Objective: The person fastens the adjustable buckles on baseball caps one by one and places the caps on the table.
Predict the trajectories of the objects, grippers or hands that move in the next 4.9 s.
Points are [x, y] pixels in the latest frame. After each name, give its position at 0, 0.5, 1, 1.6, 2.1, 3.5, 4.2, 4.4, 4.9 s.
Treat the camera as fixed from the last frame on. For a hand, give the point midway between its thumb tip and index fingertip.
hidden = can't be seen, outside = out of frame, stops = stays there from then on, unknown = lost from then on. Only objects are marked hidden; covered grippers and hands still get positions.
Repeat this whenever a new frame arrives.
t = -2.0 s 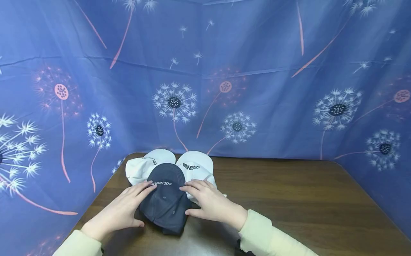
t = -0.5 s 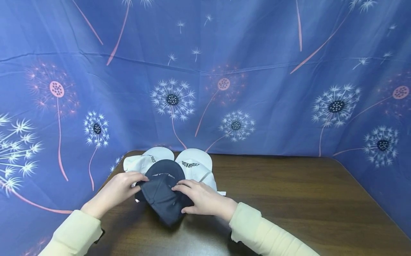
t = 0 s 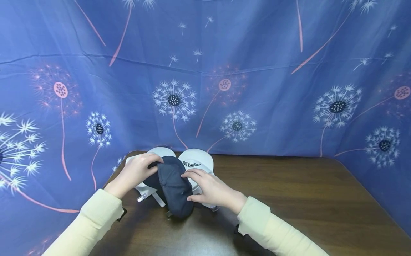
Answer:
black baseball cap: [171, 184] [179, 171] [189, 156] [207, 147] [219, 150] [233, 177] stops
left hand: [162, 165] [172, 142] [182, 130] [194, 121] [202, 129] [216, 164] [234, 156] [238, 156] [239, 152]
right hand: [187, 189] [198, 174] [211, 160] [234, 149] [249, 142] [253, 155] [252, 153] [252, 153] [256, 153]

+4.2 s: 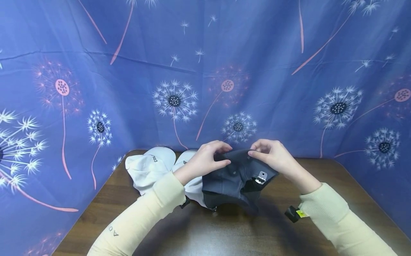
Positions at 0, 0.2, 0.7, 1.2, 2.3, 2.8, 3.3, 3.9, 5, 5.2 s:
black baseball cap: [236, 178] [236, 179] [235, 179] [232, 179] [227, 178] [228, 179] [230, 183] [232, 185] [228, 184] [228, 184]
left hand: [235, 156] [239, 156] [241, 152] [238, 148] [232, 146] [231, 148] [237, 160] [241, 164] [243, 150] [241, 149]
right hand: [254, 153] [254, 153] [258, 153] [264, 161] [257, 167] [257, 163] [256, 160] [255, 157] [251, 160] [253, 157]

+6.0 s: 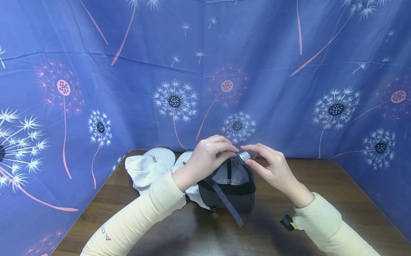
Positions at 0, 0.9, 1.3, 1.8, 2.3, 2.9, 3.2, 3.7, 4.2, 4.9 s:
left hand: [242, 153] [241, 157] [237, 160] [224, 175] [219, 198] [231, 204] [234, 205] [232, 208] [225, 196] [221, 180]

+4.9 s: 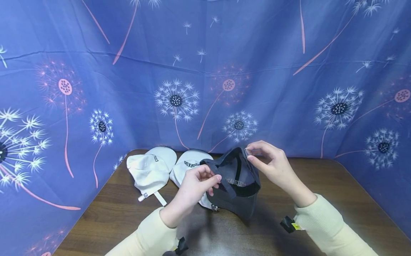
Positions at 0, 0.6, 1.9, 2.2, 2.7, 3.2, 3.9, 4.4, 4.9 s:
left hand: [223, 180] [220, 163] [217, 146] [218, 146] [217, 147] [217, 148] [220, 148] [223, 149] [228, 152]
right hand: [252, 155] [252, 155] [247, 155] stops

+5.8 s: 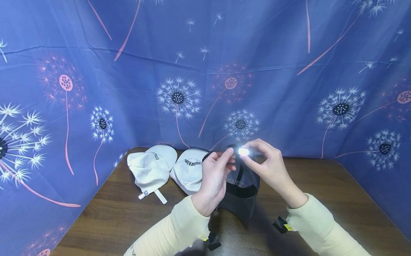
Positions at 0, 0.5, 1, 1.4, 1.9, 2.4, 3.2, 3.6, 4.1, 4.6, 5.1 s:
left hand: [235, 153] [237, 154] [239, 155] [240, 158] [247, 158] [248, 157] [244, 159] [244, 159] [241, 159] stops
right hand: [247, 154] [246, 155] [245, 156] [247, 154] [250, 154] [250, 156] [248, 159] [247, 159] [246, 158] [254, 155] [254, 159]

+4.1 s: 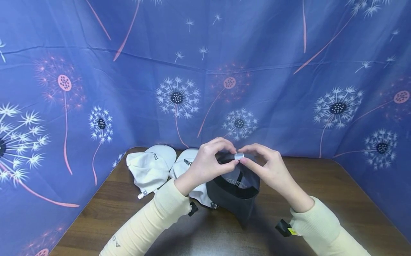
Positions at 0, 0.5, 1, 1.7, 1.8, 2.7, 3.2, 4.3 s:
right hand: [246, 156] [254, 154] [254, 158] [261, 158] [264, 158] [270, 155] [255, 161] [244, 165]

